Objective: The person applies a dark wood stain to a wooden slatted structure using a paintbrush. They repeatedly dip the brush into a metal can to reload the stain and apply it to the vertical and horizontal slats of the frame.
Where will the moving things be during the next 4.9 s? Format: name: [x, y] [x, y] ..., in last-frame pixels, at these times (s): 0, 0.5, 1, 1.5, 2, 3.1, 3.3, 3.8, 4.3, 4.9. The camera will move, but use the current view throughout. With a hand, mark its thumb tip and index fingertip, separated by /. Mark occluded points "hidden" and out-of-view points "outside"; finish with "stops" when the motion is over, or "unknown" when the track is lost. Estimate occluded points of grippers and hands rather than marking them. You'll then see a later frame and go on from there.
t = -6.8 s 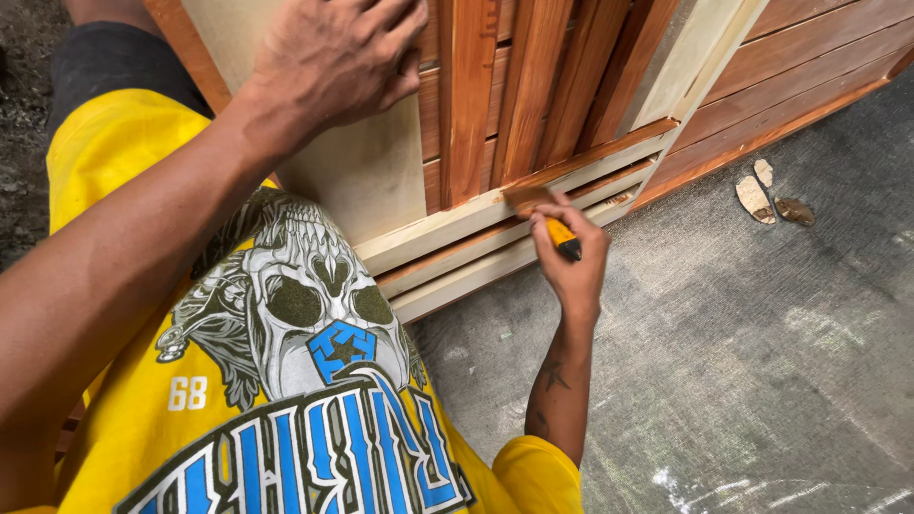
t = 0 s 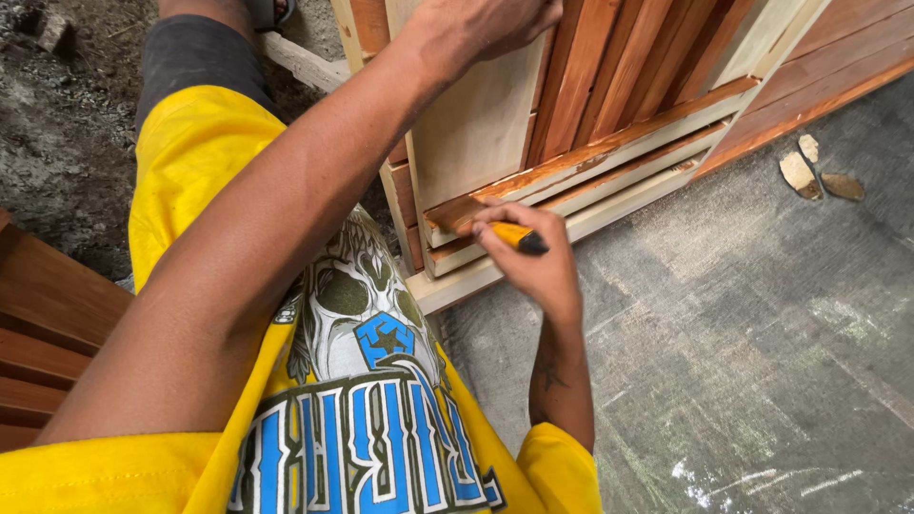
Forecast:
yellow-handled paintbrush: [488, 226] [642, 228] [617, 269] [564, 278] [531, 225] [572, 146] [585, 142] [617, 132] [655, 127] [578, 229]
right hand: [486, 228]/[482, 220] [632, 220]/[639, 212] [613, 265]/[621, 261] [556, 279]/[565, 279] [521, 218]/[530, 212] [572, 141]/[576, 137] [583, 137]/[588, 133] [614, 123]/[622, 121] [654, 120]/[662, 119] [579, 231]/[575, 239]

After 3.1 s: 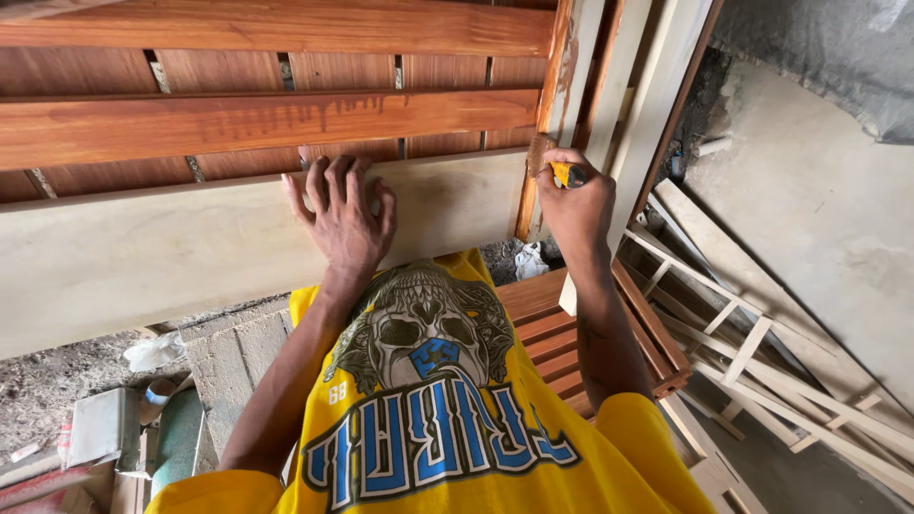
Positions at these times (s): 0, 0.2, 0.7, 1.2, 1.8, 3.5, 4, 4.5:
yellow-handled paintbrush: [554, 167] [560, 146] [577, 72] outside [715, 60] hidden hidden hidden
left hand: [382, 188]/[362, 159] [382, 186]/[362, 158] [382, 180]/[361, 151] [375, 174]/[356, 144] [355, 149]/[336, 127] [379, 129]/[353, 104] [372, 124]/[344, 99] [366, 125]/[341, 96]
right hand: [549, 166]/[550, 154] [553, 148]/[554, 135] [565, 74]/[569, 59] outside [710, 75]/[733, 54] unknown

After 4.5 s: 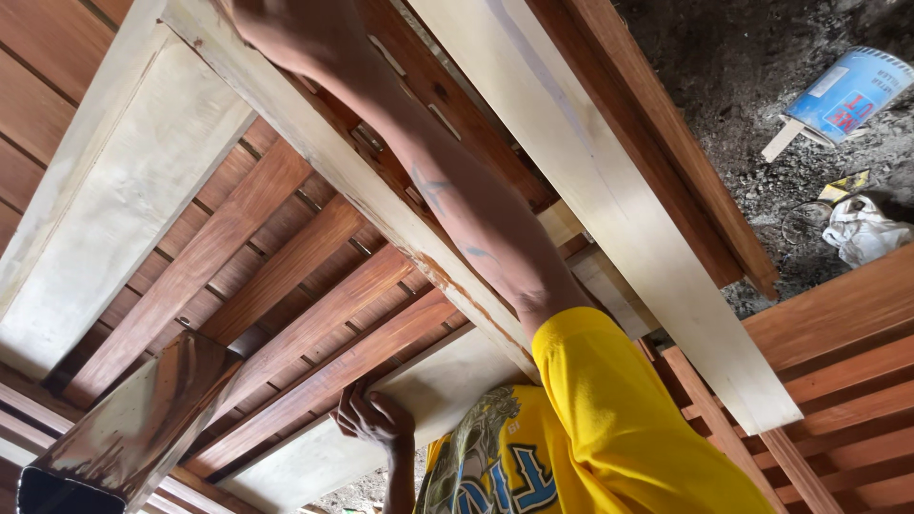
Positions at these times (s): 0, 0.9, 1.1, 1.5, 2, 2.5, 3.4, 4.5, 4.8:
yellow-handled paintbrush: hidden [305, 30] [293, 36] [322, 59] [365, 89] [398, 147] [400, 145] [456, 201] [485, 259]
right hand: outside/[243, 5] [281, 48]/[279, 29] [267, 49]/[273, 33] [308, 78]/[301, 53] [356, 107]/[347, 86] [389, 166]/[381, 146] [391, 159]/[380, 141] [435, 215]/[427, 199] [476, 272]/[466, 253]

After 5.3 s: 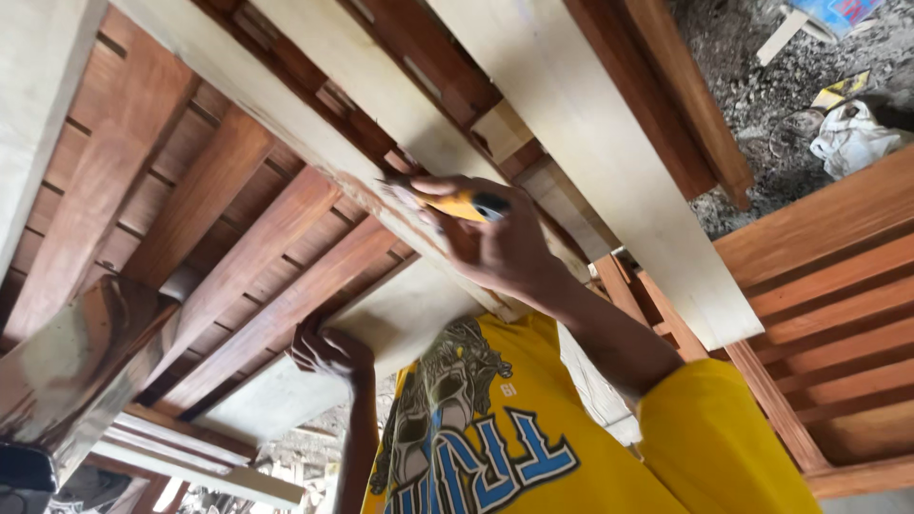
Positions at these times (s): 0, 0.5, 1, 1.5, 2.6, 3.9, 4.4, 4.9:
yellow-handled paintbrush: [446, 203] [465, 200] [471, 185] [522, 240] [569, 256] [595, 216] [590, 231] [573, 214]
left hand: [323, 332]/[317, 317] [326, 329]/[321, 316] [338, 327]/[334, 313] [341, 333]/[337, 319] [354, 324]/[350, 316] [359, 314]/[355, 312] [357, 318]/[358, 315] [342, 321]/[338, 321]
right hand: [429, 216]/[422, 191] [447, 210]/[436, 189] [450, 194]/[443, 175] [505, 253]/[492, 236] [554, 268]/[544, 251] [578, 229]/[575, 209] [578, 243]/[570, 224] [556, 230]/[553, 189]

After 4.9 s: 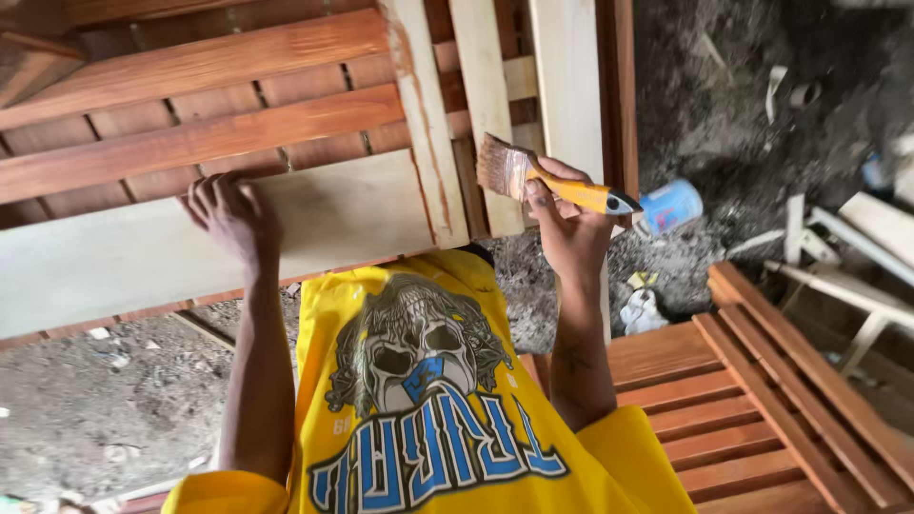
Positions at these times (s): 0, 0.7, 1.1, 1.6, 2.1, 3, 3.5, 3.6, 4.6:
yellow-handled paintbrush: [550, 183] [272, 120] outside outside outside outside outside outside outside
rectangular metal stain can with open lid: [31, 60] [31, 60] [31, 60] [31, 60] outside [102, 18] [41, 15] [16, 21] outside
left hand: [245, 183]/[237, 181] [91, 187]/[74, 179] outside outside outside [28, 55]/[45, 1] [57, 27]/outside [48, 33]/outside [163, 178]/[118, 181]
right hand: [533, 186]/[547, 158] [263, 137]/[251, 104] outside outside outside outside outside outside outside

